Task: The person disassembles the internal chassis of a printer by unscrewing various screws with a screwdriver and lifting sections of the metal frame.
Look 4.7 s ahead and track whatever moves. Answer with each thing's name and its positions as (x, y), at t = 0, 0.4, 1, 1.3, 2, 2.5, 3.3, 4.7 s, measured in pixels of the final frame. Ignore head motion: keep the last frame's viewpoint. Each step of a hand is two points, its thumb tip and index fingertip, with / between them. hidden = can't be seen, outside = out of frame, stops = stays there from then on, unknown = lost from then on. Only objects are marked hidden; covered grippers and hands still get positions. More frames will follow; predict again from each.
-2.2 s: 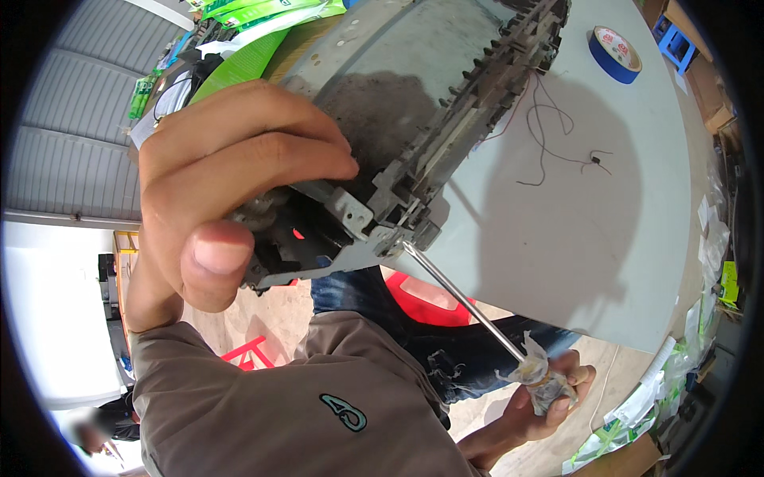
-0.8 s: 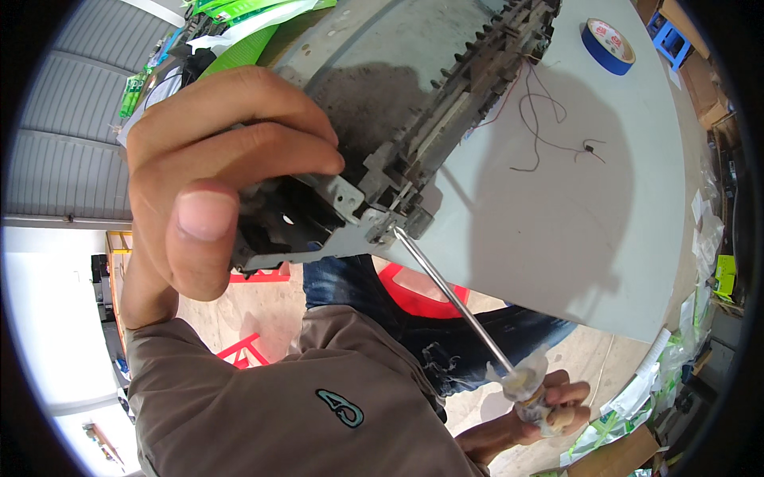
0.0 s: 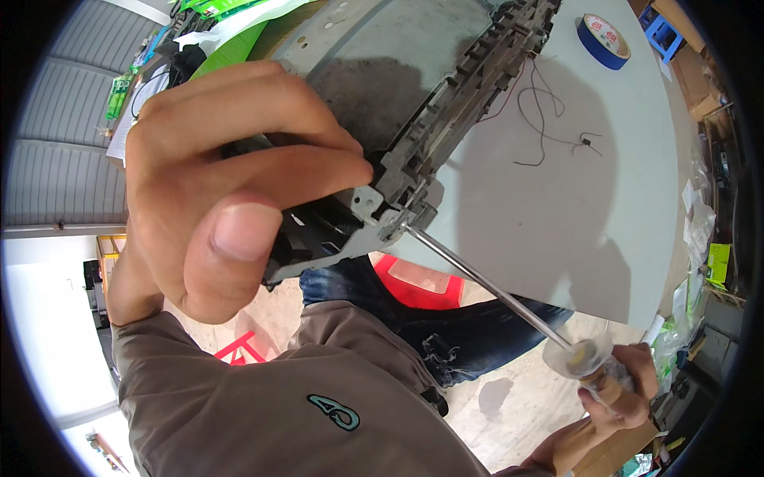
screwdriver with plastic-wrapped yellow handle: (543, 328) (537, 332) (532, 330) (547, 337) (583, 309) (610, 330) (605, 349) (544, 321)
grey metal printer chassis: (388, 107) (391, 110) (391, 117) (389, 116) (312, 164) (332, 142) (357, 117) (357, 117)
small metal screw: (402, 225) (403, 223) (396, 222) (398, 213) hidden hidden hidden (473, 198)
left hand: (248, 261)/(328, 169) (265, 241)/(327, 166) (272, 201)/(317, 158) (274, 192)/(313, 154) (335, 327)/(330, 197) (374, 271)/(381, 205) (340, 289)/(326, 282) (492, 280)/(511, 266)
right hand: (575, 407)/(604, 381) (597, 408)/(620, 355) (610, 379)/(605, 351) (574, 416)/(616, 388) (589, 403)/(663, 352) (630, 398)/(645, 341) (618, 410)/(652, 357) (569, 428)/(647, 361)

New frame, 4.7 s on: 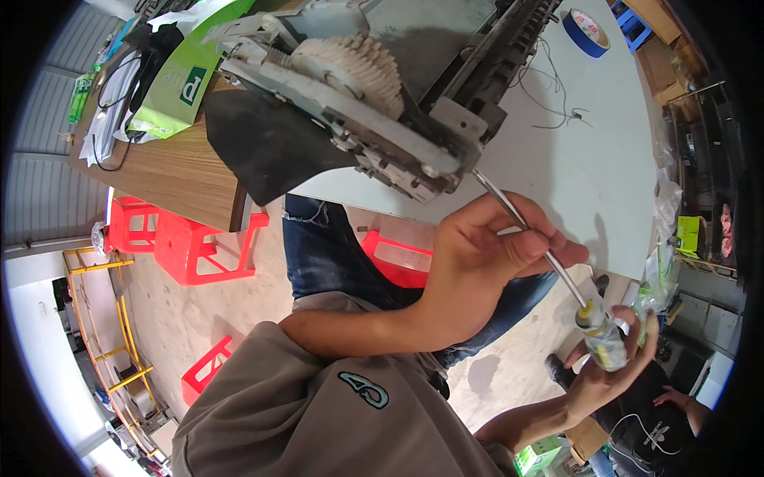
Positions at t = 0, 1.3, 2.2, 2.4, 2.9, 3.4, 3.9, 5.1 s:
screwdriver with plastic-wrapped yellow handle: (567, 280) (566, 276) (558, 276) (576, 278) (571, 280) (608, 309) (591, 307) (577, 223)
grey metal printer chassis: (388, 78) (388, 78) (388, 78) (388, 78) (388, 78) (388, 78) (388, 78) (429, 52)
small metal screw: (474, 172) (470, 174) (465, 174) (466, 174) (459, 172) (596, 206) hidden hidden
left hand: (535, 239)/(542, 227) (520, 228)/(528, 192) (510, 212)/(531, 174) (461, 192)/(519, 157) (452, 179)/(469, 161) (593, 206)/(604, 205) (583, 17)/(565, 9) (332, 137)/(348, 62)
right hand: (601, 378)/(650, 312) (602, 343)/(623, 310) (624, 346)/(614, 298) (595, 342)/(638, 321) (611, 358)/(633, 324) (624, 370)/(627, 350) (608, 359)/(608, 343) (598, 325)/(586, 284)

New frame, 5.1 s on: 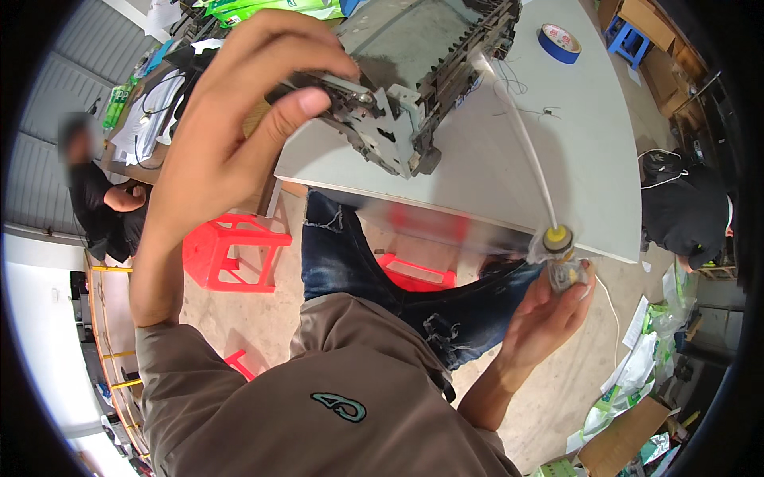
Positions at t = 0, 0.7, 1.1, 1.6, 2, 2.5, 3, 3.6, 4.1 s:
screwdriver with plastic-wrapped yellow handle: (544, 197) (535, 204) (500, 229) (538, 206) (475, 253) (530, 242) (495, 252) (516, 255) (570, 258)
grey metal printer chassis: (400, 72) (390, 86) (394, 83) (397, 82) (395, 87) (392, 92) (397, 87) (414, 88) (422, 73)
left hand: (322, 99)/(330, 70) (312, 118)/(303, 63) (313, 127)/(304, 66) (302, 134)/(304, 76) (293, 143)/(296, 93) (295, 148)/(287, 96) (291, 122)/(256, 80) (293, 109)/(260, 77) (308, 76)/(288, 29)
right hand: (578, 289)/(566, 257) (574, 301)/(565, 264) (565, 301)/(552, 271) (578, 303)/(564, 276) (560, 310)/(556, 286) (586, 300)/(579, 276) (564, 299)/(560, 275) (578, 302)/(576, 271) (595, 317)/(595, 290)

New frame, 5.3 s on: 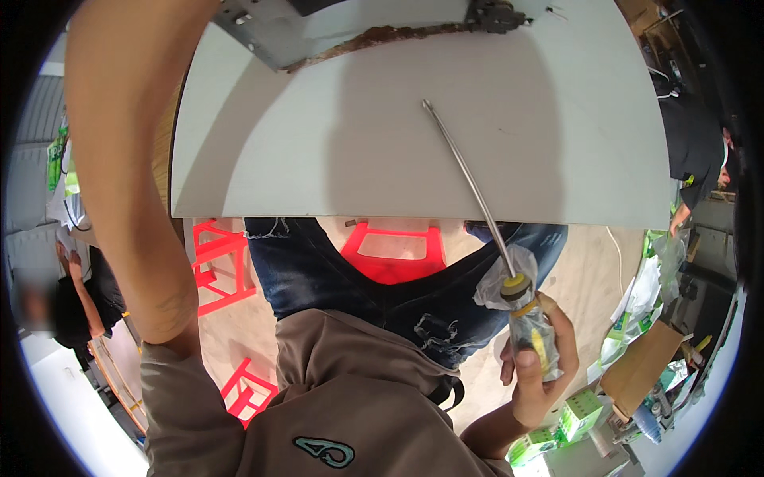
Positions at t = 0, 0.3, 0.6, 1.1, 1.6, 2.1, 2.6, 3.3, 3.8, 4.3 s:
screwdriver with plastic-wrapped yellow handle: (499, 244) (530, 230) (528, 224) (511, 233) (505, 238) (480, 249) (476, 251) (461, 261) (539, 237) (530, 252)
right hand: (520, 349)/(539, 298) (572, 327)/(554, 277) (588, 305)/(558, 259) (578, 316)/(548, 269) (567, 326)/(555, 268) (554, 333)/(543, 270) (538, 348)/(534, 278) (491, 360)/(499, 285) (532, 328)/(571, 264) (531, 352)/(548, 288)

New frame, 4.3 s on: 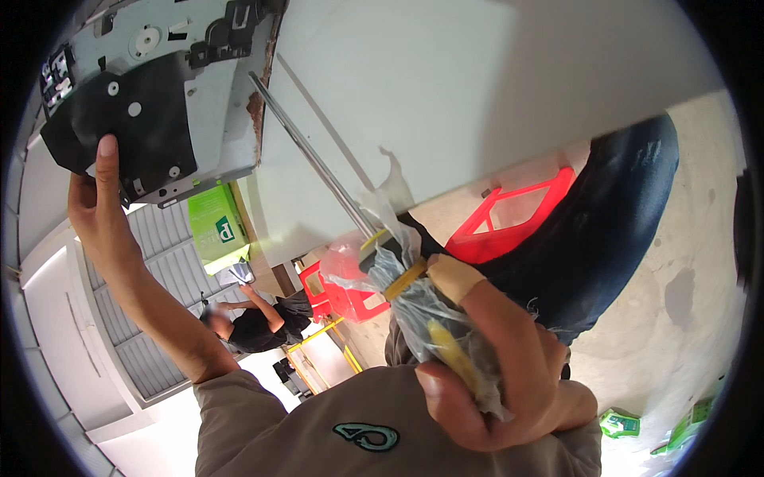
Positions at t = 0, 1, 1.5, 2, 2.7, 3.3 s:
screwdriver with plastic-wrapped yellow handle: (372, 238) (420, 323) (434, 305) (430, 309) (423, 314) (428, 317)
grey metal printer chassis: (161, 95) (170, 143) (168, 136) (165, 138) (166, 136) (164, 132)
left hand: (111, 149)/(106, 150) (108, 231)/(113, 201) (107, 227)/(106, 188) (111, 226)/(109, 185) (107, 227)/(111, 190) (105, 228)/(105, 187)
right hand: (438, 370)/(461, 277) (453, 374)/(471, 325) (456, 350)/(461, 303) (452, 355)/(463, 305) (438, 361)/(460, 312) (442, 365)/(463, 312)

